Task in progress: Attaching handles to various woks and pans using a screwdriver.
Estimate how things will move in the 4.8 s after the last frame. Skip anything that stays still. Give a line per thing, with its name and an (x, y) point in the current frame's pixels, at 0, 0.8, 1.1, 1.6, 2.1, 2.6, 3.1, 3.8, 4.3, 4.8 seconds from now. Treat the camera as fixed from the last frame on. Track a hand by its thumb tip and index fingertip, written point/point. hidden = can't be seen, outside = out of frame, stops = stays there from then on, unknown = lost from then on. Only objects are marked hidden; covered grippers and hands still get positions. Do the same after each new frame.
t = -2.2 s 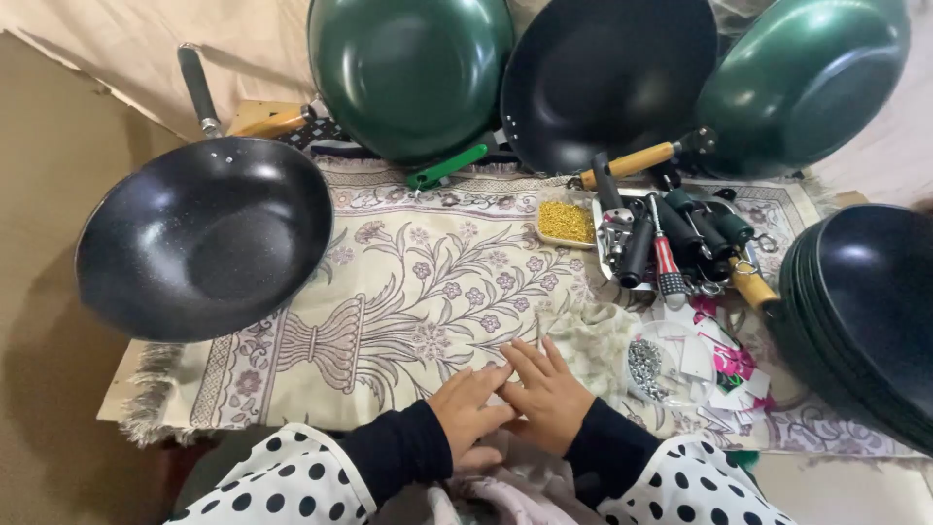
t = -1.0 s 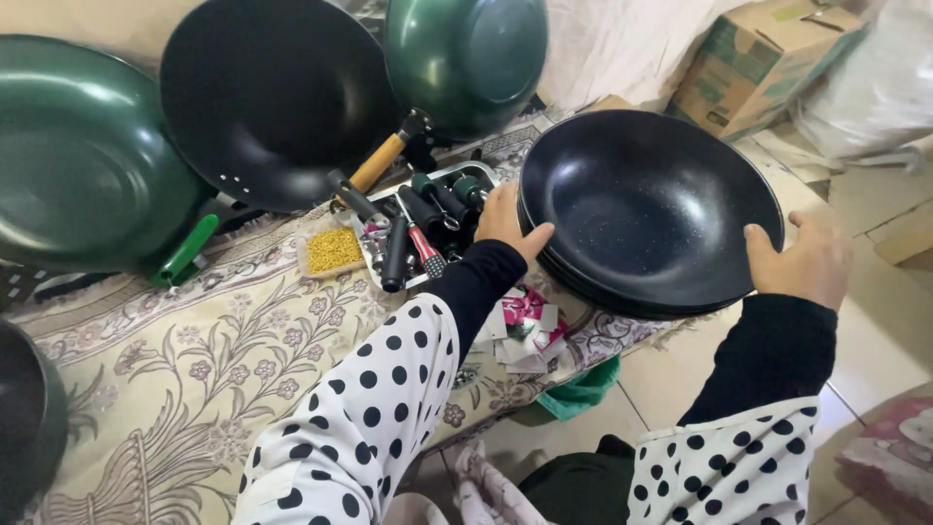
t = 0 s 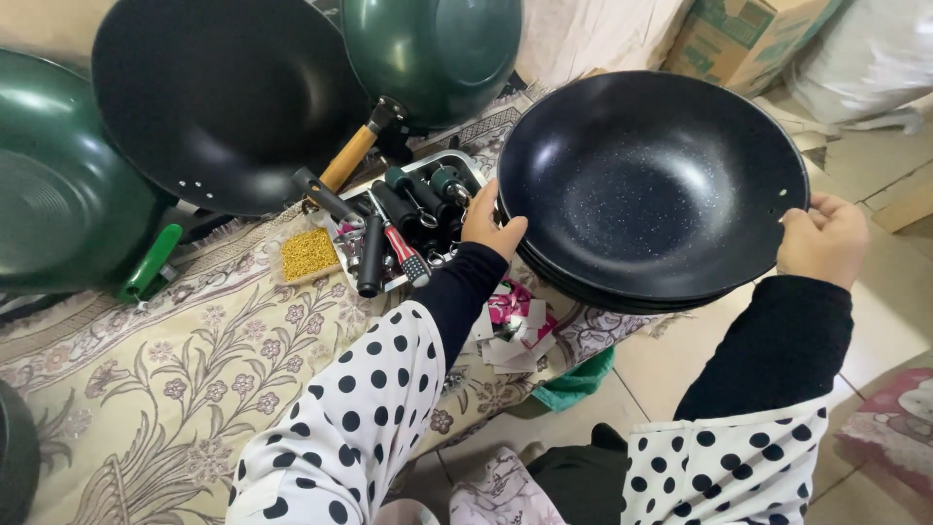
green wok with black speckled interior, no handle: (653, 187) (668, 152) (681, 141) (547, 151) (362, 269) (307, 338) (309, 383) (305, 396) (311, 406) (285, 429)
left hand: (516, 220)/(516, 179) (509, 188)/(504, 160) (506, 182)/(492, 145) (354, 251)/(330, 243) (180, 394)/(151, 371) (83, 477)/(69, 457) (116, 518)/(90, 504) (110, 520)/(74, 502) (137, 423)/(91, 394) (111, 489)/(79, 488)
right hand: (791, 218)/(801, 203) (839, 205)/(867, 198) (862, 197)/(888, 203) (733, 171)/(755, 179) (426, 227)/(433, 231) (340, 295)/(337, 297) (327, 303)/(321, 301) (312, 319)/(312, 298) (323, 345)/(334, 320) (305, 352)/(320, 321)

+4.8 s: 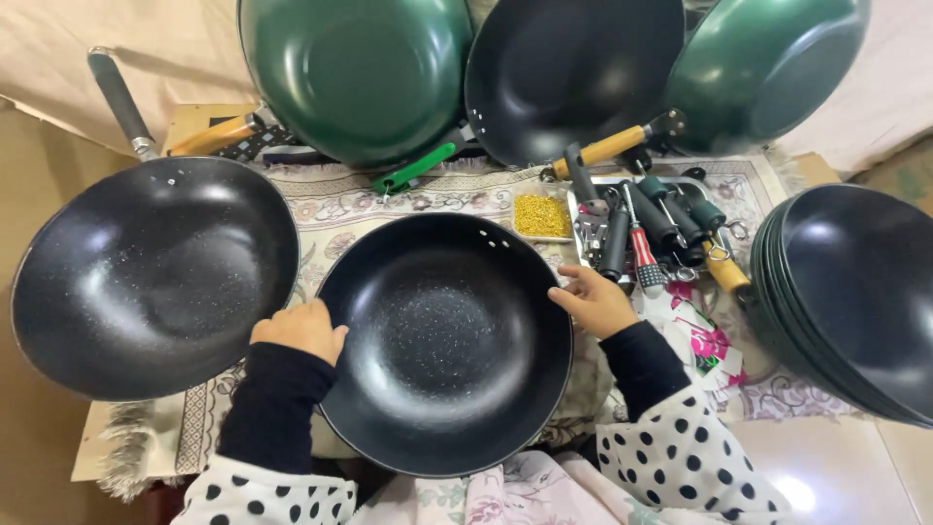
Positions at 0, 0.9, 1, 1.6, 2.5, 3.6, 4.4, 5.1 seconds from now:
green wok with black speckled interior, no handle: (443, 344) (438, 312) (438, 317) (439, 313) (464, 394) (457, 371) (447, 356) (433, 360)
left hand: (344, 332)/(315, 319) (315, 260)/(304, 249) (306, 267)/(296, 262) (293, 394)/(290, 425) outside/(510, 482) (499, 460)/(519, 444) (489, 436)/(503, 428) (473, 427)/(501, 412)
right hand: (548, 294)/(558, 272) (554, 272)/(559, 251) (554, 274)/(561, 252) (576, 290)/(577, 270) (572, 333)/(564, 303) (601, 279)/(596, 276) (604, 262)/(592, 257) (606, 235)/(604, 230)

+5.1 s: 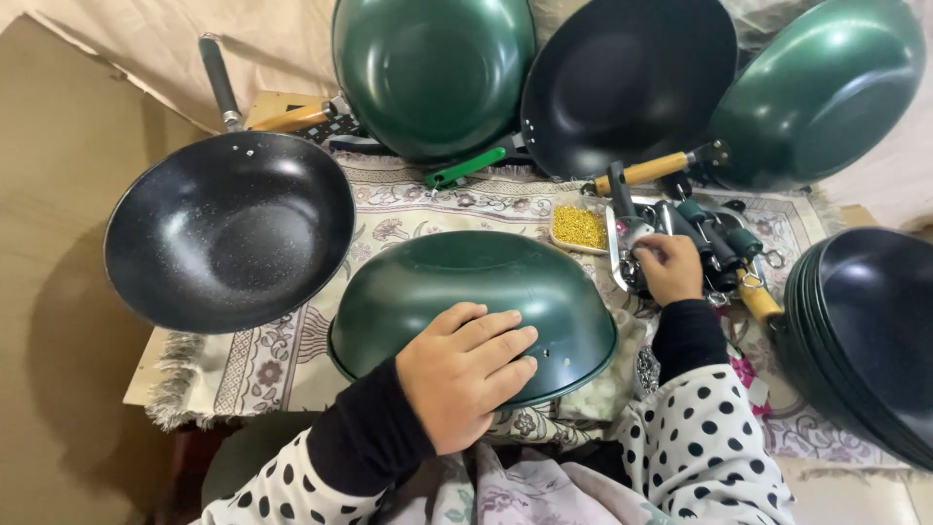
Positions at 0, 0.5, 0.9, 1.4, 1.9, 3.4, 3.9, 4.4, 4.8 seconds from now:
chrome handle bracket: (639, 239) (676, 260) (595, 361) (567, 375) (562, 374) (560, 384) stops
left hand: (500, 379)/(528, 368) (490, 387)/(515, 362) (484, 385)/(514, 353) (481, 389)/(514, 355) (483, 389)/(515, 355) (487, 392)/(519, 355) (485, 390)/(513, 358) (488, 390)/(515, 358) (493, 373)/(517, 369)
right hand: (638, 248)/(637, 243) (718, 282)/(714, 276) (602, 432)/(611, 386) (577, 441)/(587, 393) (571, 439)/(579, 389) (564, 401)/(557, 381) (569, 406)/(561, 377) (564, 403)/(557, 379) (557, 405)/(554, 380)

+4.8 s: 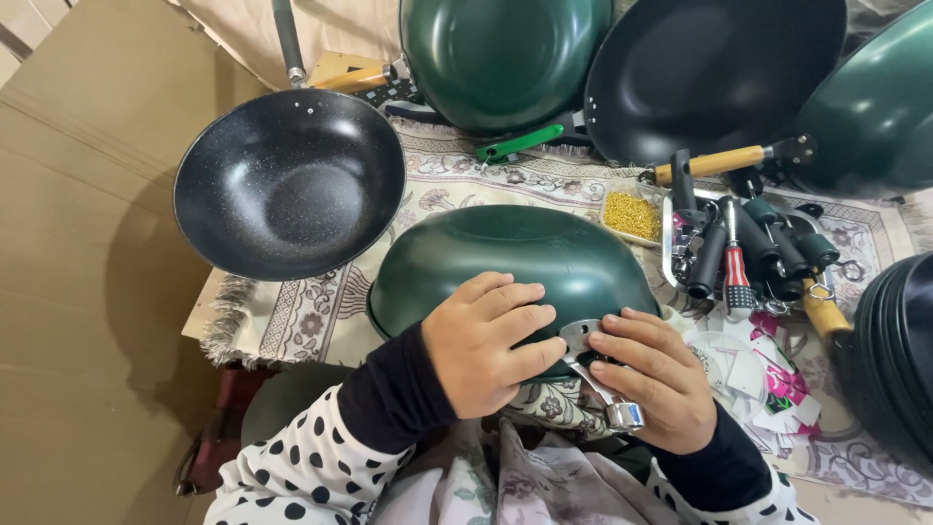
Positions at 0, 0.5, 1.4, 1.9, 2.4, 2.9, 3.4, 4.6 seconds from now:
green wok with black speckled interior, no handle: (513, 289) (523, 294) (534, 300) (537, 302) (534, 297) (529, 293) (525, 293) (511, 288)
chrome handle bracket: (596, 370) (585, 403) (589, 401) (596, 400) (593, 399) (593, 399) (590, 397) (579, 382)
left hand: (532, 349)/(557, 349) (561, 381)/(571, 370) (553, 389)/(560, 384) (559, 388)/(568, 384) (558, 389)/(559, 385) (562, 382)/(550, 384) (560, 381)/(551, 382) (552, 373)/(555, 359)
right hand: (594, 391)/(594, 365) (580, 396)/(577, 386) (732, 376)/(727, 370) (698, 379)/(684, 348) (712, 378)/(690, 357) (698, 377)/(685, 370) (708, 372)/(693, 371) (567, 349)/(566, 339)

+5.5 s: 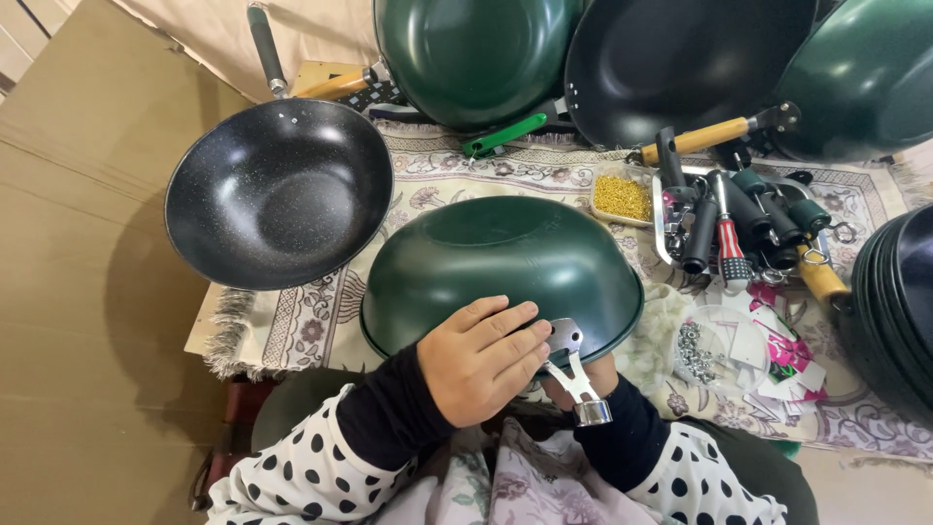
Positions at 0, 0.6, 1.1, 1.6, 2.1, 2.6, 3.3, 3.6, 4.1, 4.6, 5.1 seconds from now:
green wok with black speckled interior, no handle: (501, 281) (502, 284) (500, 287) (493, 284) (477, 296) (472, 294) (507, 285) (510, 278) (499, 279) (456, 291) (417, 292)
chrome handle bracket: (573, 369) (572, 373) (562, 367) (532, 352) (504, 364) (498, 354) (503, 351) (506, 350) (517, 355) (508, 359) (497, 372)
small silver screw: hidden hidden hidden (511, 311) (487, 321) (482, 311) (494, 307) (497, 307) (503, 311) (490, 316) (474, 323)
left hand: (543, 362)/(549, 348) (542, 367)/(548, 349) (530, 357)/(539, 346) (510, 336)/(512, 327) (481, 337)/(487, 331) (479, 332)/(483, 322) (499, 329)/(500, 318) (504, 324)/(501, 321) (503, 339)/(502, 328) (489, 342)/(486, 334) (480, 359)/(478, 342)
right hand: (582, 390)/(577, 376) (565, 361)/(559, 341) (549, 351)/(541, 326) (566, 356)/(541, 341) (551, 335)/(529, 302) (520, 383)/(496, 359) (752, 333)/(752, 317) (727, 349)/(726, 348) (710, 348)/(715, 358) (700, 331)/(707, 332) (506, 315)/(501, 314)

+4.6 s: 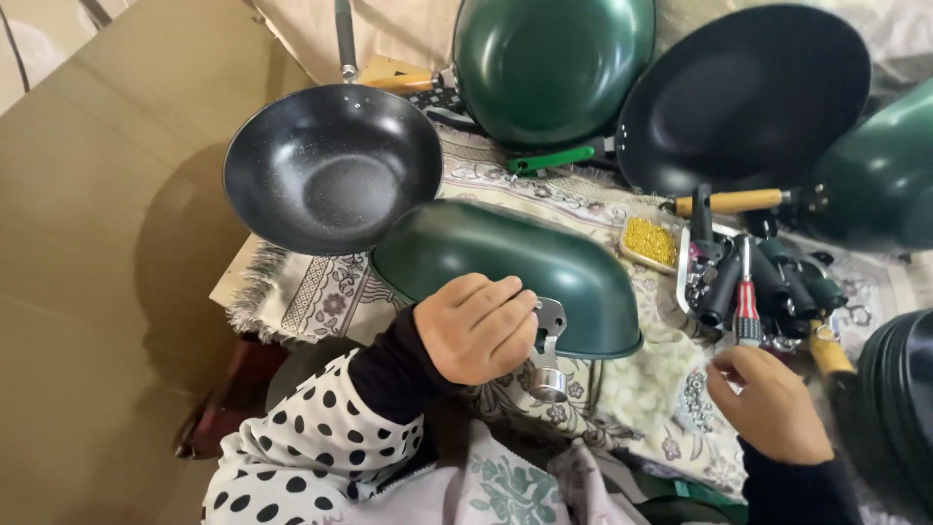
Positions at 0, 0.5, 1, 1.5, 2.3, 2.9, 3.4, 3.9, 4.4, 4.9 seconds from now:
green wok with black speckled interior, no handle: (510, 274) (473, 268) (468, 259) (479, 262) (480, 277) (492, 274) stops
chrome handle bracket: (548, 347) (537, 357) (539, 353) (549, 353) (551, 377) (560, 384) stops
small silver nut: hidden (543, 309) (528, 301) (529, 305) (533, 325) (542, 328) (548, 326) stops
left hand: (534, 327)/(530, 320) (524, 340)/(520, 326) (519, 350)/(517, 328) (524, 320)/(524, 325) (526, 345)/(530, 343) (539, 343)/(535, 349) stops
right hand: (712, 373)/(719, 376) (549, 308)/(545, 306) (538, 307)/(534, 303) (540, 307)/(542, 308) (541, 331)/(540, 324) (558, 339)/(552, 326) stops

